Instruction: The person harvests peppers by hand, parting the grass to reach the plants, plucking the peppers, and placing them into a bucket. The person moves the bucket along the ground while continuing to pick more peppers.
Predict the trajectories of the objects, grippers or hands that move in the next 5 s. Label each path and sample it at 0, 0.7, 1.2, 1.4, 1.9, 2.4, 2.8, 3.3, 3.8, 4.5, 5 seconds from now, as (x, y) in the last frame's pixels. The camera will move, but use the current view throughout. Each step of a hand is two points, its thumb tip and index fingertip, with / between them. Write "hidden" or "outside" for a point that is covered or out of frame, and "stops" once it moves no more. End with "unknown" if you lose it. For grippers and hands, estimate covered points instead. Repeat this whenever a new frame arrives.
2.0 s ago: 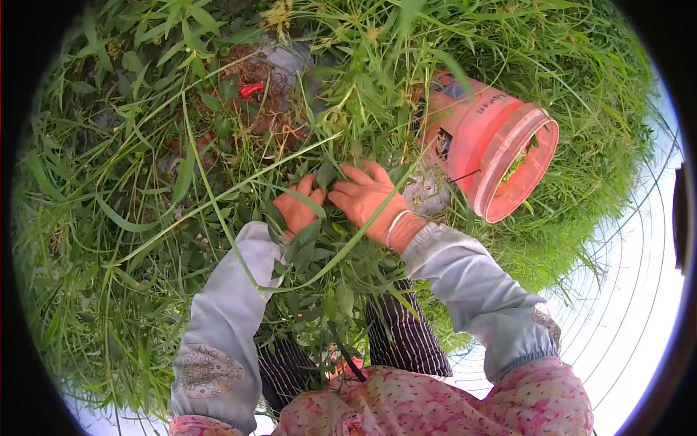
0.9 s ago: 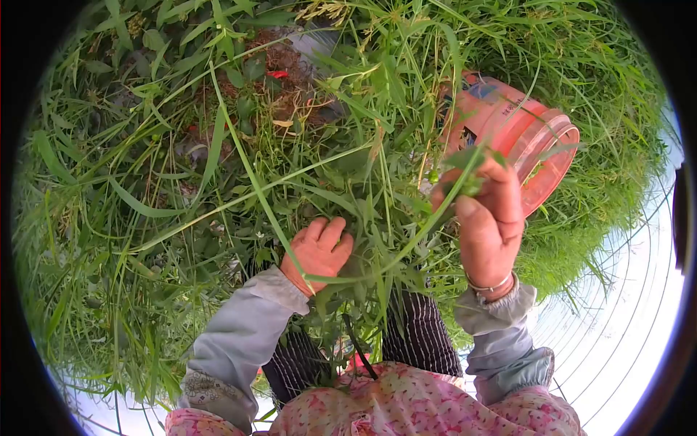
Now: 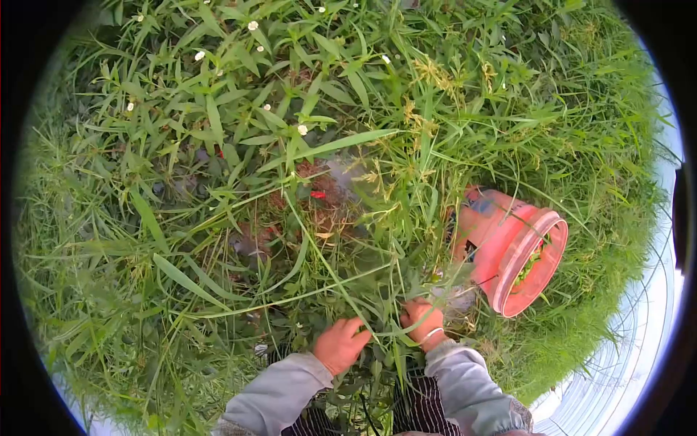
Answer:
handful of green peppers: hidden (476, 349) (509, 312) (514, 299) (522, 314) (528, 327) hidden hidden hidden hidden hidden
left hand: (358, 344)/(366, 336) (388, 311)/(399, 296) (542, 295)/(558, 263) (517, 299)/(512, 288) (438, 377)/(437, 369) (517, 313)/(529, 278) (581, 287)/(579, 257) (424, 78)/(427, 75) (333, 202)/(338, 185) (241, 78)/(231, 62) (326, 131)/(330, 124)
right hand: (405, 317)/(409, 308) (484, 344)/(472, 344) (521, 299)/(508, 285) (515, 311)/(499, 300) (451, 391)/(434, 367) (526, 334)/(516, 329) (559, 297)/(556, 287) (539, 297)/(535, 292) (529, 273)/(532, 260) (430, 194)/(435, 153) (415, 185)/(422, 148)

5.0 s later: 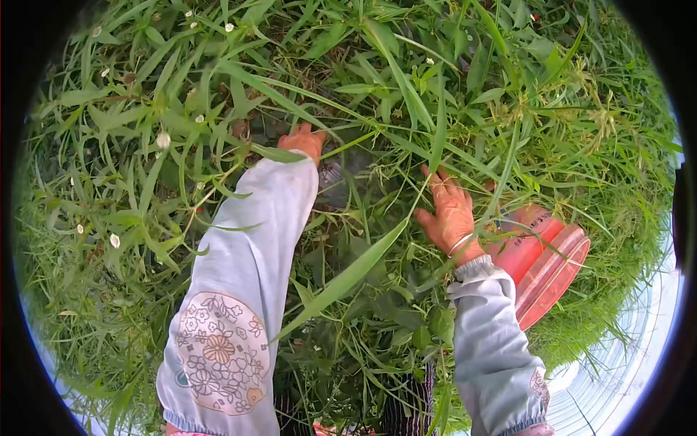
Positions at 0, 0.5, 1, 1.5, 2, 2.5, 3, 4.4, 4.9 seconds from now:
left hand: (311, 146)/(316, 135) (346, 228)/(344, 213) (390, 273)/(389, 259) (389, 331)/(394, 307) (347, 382)/(348, 356) (291, 341)/(298, 334) (370, 311)/(373, 297) (352, 330)/(358, 326) (377, 333)/(390, 320)
right hand: (421, 213)/(429, 167) (357, 221)/(354, 203) (386, 228)/(358, 223) (382, 240)/(365, 243) (418, 249)/(409, 255) (406, 268)/(394, 273) (378, 289)/(367, 285) (420, 273)/(414, 274) (425, 273)/(410, 277)

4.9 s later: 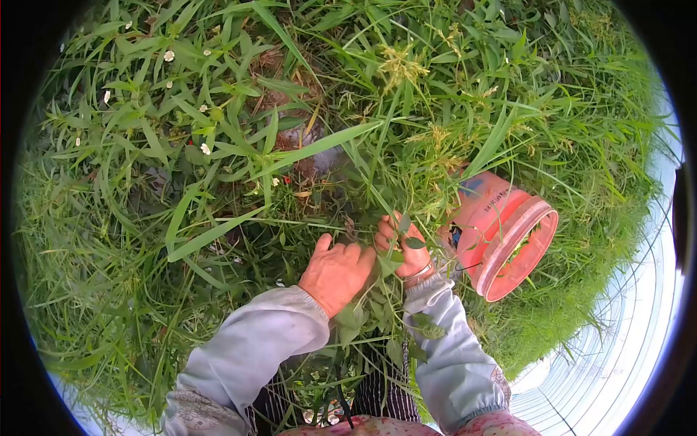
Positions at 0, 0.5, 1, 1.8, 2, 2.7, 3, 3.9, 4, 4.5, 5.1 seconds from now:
handful of green peppers: hidden hidden hidden hidden hidden (309, 249) (341, 259) (371, 215) (342, 234) (317, 258) (446, 278)
leafy pepper sprig: hidden hidden (289, 262) (330, 310) (339, 319) (291, 297) (288, 297) (264, 279) (268, 275) (299, 278) (351, 282)
left hand: (356, 270)/(369, 257) (357, 310)/(353, 306) (349, 233)/(353, 210) (374, 290)/(374, 271) (362, 282)/(357, 265) (324, 257)/(316, 222) (323, 259)/(337, 239) (290, 242)/(282, 206) (289, 242)/(279, 203) (319, 249)/(311, 220) (352, 274)/(365, 260)
right hand: (401, 215)/(387, 219) (431, 222)/(423, 227) (411, 272)/(404, 241) (377, 139)/(379, 131) (373, 147)/(380, 140) (331, 239)/(330, 218) (326, 251)/(323, 237) (340, 211)/(329, 208) (308, 236)/(303, 218) (300, 253)/(305, 240) (441, 280)/(432, 259)

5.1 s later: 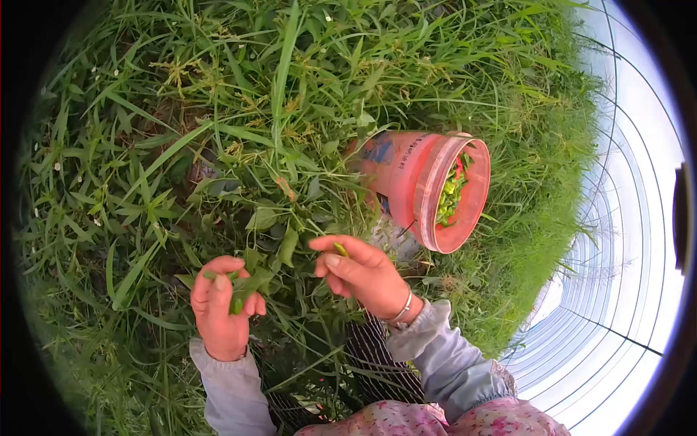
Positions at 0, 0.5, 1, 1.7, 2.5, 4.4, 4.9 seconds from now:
left hand: (228, 277)/(244, 262) (485, 236)/(480, 210) (158, 203)/(154, 177) (324, 179)/(335, 172) (326, 171)/(329, 165) (235, 193)/(242, 179) (231, 203)/(241, 189)
right hand: (334, 255)/(321, 237) (485, 224)/(479, 212) (448, 213)/(450, 200) (346, 161)/(344, 160) (337, 174)/(334, 170) (309, 215)/(311, 215) (326, 267)/(329, 271)

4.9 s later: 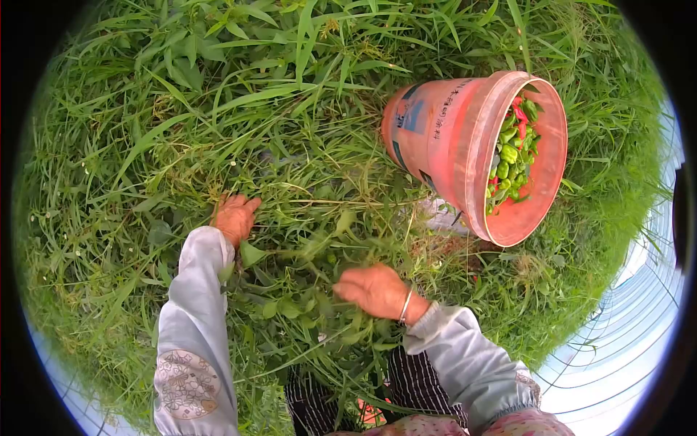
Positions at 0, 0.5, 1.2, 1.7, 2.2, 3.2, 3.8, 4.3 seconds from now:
pink plastic bucket: (479, 153) (479, 153) (479, 153) (479, 153) (479, 153) (485, 151) (193, 73) (157, 78)
left hand: (250, 219)/(258, 201) (247, 225)/(257, 205) (252, 230)/(258, 207) (254, 227)/(255, 207) (254, 223)/(255, 203) (458, 184)/(425, 158) (105, 286)/(93, 231) (124, 173)/(125, 166)
right hand: (337, 291)/(345, 292) (334, 235)/(326, 238) (293, 155)/(295, 152) (297, 150)/(298, 146) (354, 206)/(348, 197) (527, 222)/(524, 207) (427, 122)/(394, 60) (212, 53)/(214, 42)

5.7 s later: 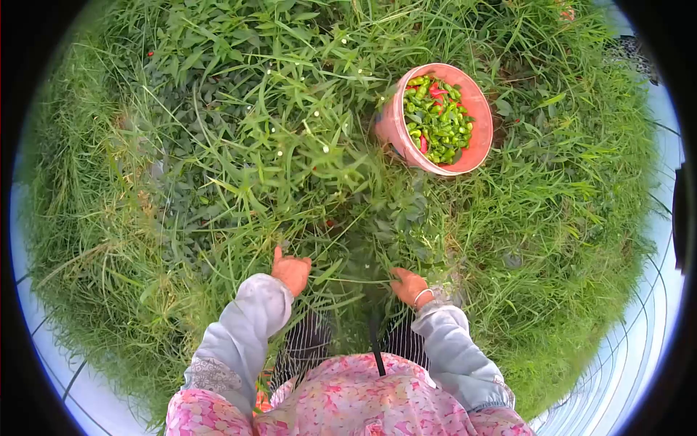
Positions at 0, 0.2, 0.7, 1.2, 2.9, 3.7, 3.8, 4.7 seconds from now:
small green pepper: hidden hidden hidden hidden hidden (378, 248) (360, 236) hidden
left hand: (303, 270)/(302, 269) (311, 277)/(311, 273) (356, 331)/(357, 325) (388, 232)/(381, 210) (356, 173)/(361, 172) (384, 248)/(381, 245) (373, 232)/(365, 235) (347, 191)/(344, 187)
right hand: (393, 279)/(394, 269) (418, 296)/(415, 287) (371, 311)/(359, 295) (441, 321)/(438, 314) (417, 228)/(411, 220) (379, 232)/(366, 233) (378, 232)/(366, 234) (380, 234)/(373, 232)

